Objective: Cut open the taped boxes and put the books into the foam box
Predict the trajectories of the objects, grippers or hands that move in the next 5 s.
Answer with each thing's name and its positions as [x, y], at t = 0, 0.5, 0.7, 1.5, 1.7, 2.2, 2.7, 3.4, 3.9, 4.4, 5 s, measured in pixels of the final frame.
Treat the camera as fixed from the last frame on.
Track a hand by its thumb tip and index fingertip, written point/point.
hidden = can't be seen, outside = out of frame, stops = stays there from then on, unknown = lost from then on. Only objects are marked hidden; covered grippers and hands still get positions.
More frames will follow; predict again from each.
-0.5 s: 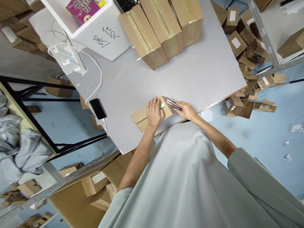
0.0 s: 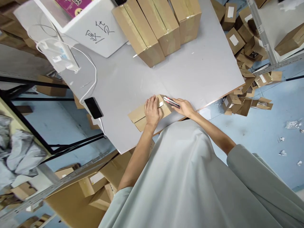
small brown cardboard box: [150, 113] [150, 113] [152, 114] [151, 114] [151, 114] [151, 113] [151, 113] [152, 112] [161, 103] [160, 102] [160, 105]
red and black utility knife: [171, 102] [175, 107] [179, 111] [183, 109] [182, 108] [177, 108] [178, 114] [173, 99] [185, 96] [178, 83] [187, 95]
left hand: [158, 108]/[157, 96] [159, 109]/[159, 97] [161, 111]/[161, 99] [167, 116]/[165, 112] [168, 119]/[163, 110] [167, 119]/[163, 108] [168, 118]/[161, 110] [138, 114]/[140, 118] [158, 117]/[150, 113] [146, 104]/[138, 98] [151, 119]/[143, 113]
right hand: [173, 107]/[169, 99] [178, 111]/[171, 105] [181, 116]/[175, 108] [182, 113]/[181, 107] [181, 113]/[179, 107] [179, 112]/[175, 104] [180, 117]/[174, 110] [168, 101]/[170, 103] [179, 99]/[179, 97] [169, 85]/[172, 86] [181, 96]/[182, 97]

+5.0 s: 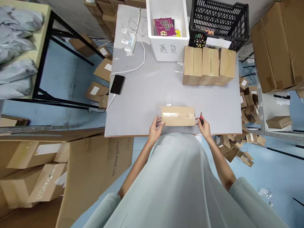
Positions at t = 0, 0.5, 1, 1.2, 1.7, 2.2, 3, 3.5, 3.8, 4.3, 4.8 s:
small brown cardboard box: [178, 116] [178, 116] [178, 116] [178, 116] [178, 117] [179, 116] [179, 115] [173, 115] stops
red and black utility knife: [201, 120] [176, 115] [170, 116] [169, 116] [167, 116] [185, 115] [200, 119] [190, 119] stops
left hand: [164, 122]/[158, 114] [164, 119]/[163, 113] [165, 121]/[165, 113] stops
right hand: [198, 118]/[196, 119] [179, 119]/[178, 114] [175, 116]/[171, 114] [173, 116]/[170, 115] [168, 118]/[166, 116] [188, 117]/[184, 117] [198, 118]/[197, 118] [188, 118]/[188, 117] [191, 121]/[190, 117] stops

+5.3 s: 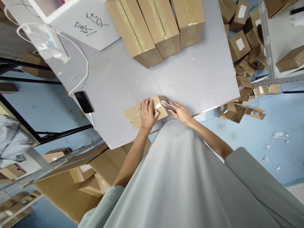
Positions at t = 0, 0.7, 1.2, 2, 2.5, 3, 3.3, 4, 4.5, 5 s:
red and black utility knife: [169, 106] [179, 114] [176, 111] [173, 106] [179, 109] [151, 94] [122, 100] [173, 108] [169, 105] [168, 104]
left hand: [156, 110]/[152, 99] [156, 109]/[153, 98] [159, 114]/[157, 110] [163, 116]/[154, 108] [154, 110]/[146, 102] [135, 120]/[141, 126] [155, 121]/[160, 123] [153, 109]/[152, 98] stops
right hand: [170, 110]/[168, 102] [180, 118]/[177, 111] [174, 114]/[173, 107] [173, 110]/[169, 102] [176, 115]/[178, 111] [148, 98]/[153, 97] [127, 103]/[134, 100] [171, 112]/[171, 104] [170, 108]/[167, 100] [170, 108]/[166, 100]

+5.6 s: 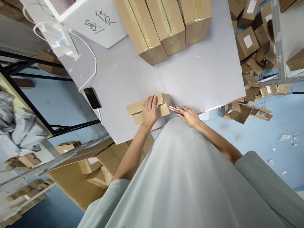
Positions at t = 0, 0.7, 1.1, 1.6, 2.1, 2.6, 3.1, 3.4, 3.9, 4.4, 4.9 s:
small brown cardboard box: [149, 109] [148, 109] [148, 110] [148, 110] [145, 111] [142, 113] [145, 109] [145, 109] [141, 113] [147, 112] [145, 112]
red and black utility knife: [176, 111] [176, 107] [176, 106] [176, 110] [197, 99] [197, 102] stops
left hand: [157, 105]/[156, 97] [166, 115]/[162, 104] [166, 116]/[164, 107] [166, 115]/[164, 107] [157, 119]/[151, 110] [136, 126]/[138, 125] [149, 128]/[150, 127] [148, 125]/[149, 125] [146, 118]/[150, 115] [145, 123]/[135, 114] [143, 110]/[140, 102]
right hand: [179, 114]/[176, 106] [178, 111]/[176, 102] [177, 110]/[174, 102] [178, 113]/[174, 106] [197, 102]/[199, 100] [166, 104]/[165, 93] [155, 84]/[157, 80] [156, 88]/[159, 86] [157, 112]/[159, 110] [168, 116]/[173, 105] [161, 103]/[162, 95]

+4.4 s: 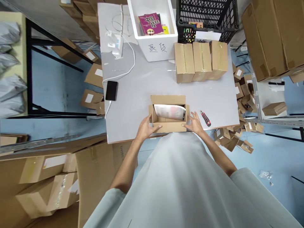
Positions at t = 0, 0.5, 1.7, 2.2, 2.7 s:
white and pink book: [170, 112] [171, 112] [154, 98] [122, 116] [119, 122]
left hand: [160, 125]/[153, 115] [164, 112]/[164, 106] [150, 107]/[147, 105] [121, 121]/[124, 117] [127, 124]/[125, 123]
right hand: [182, 124]/[187, 116] [181, 111]/[182, 106] [177, 103]/[189, 88] [136, 114]/[141, 110] [125, 128]/[130, 121]

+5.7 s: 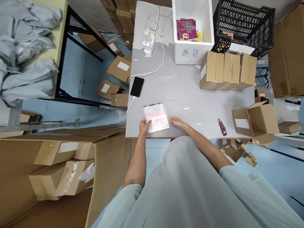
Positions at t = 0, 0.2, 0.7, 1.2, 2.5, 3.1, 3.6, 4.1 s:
white and pink book: hidden [165, 115] [195, 117] [205, 119] [187, 118] [187, 118] [197, 118] [184, 118]
right hand: [169, 121]/[168, 118] [176, 122]/[175, 119] [207, 120]/[203, 120] [214, 120]/[207, 121] [215, 116]/[217, 112] [199, 120]/[198, 119] [206, 121]/[205, 120] [216, 117]/[216, 117]

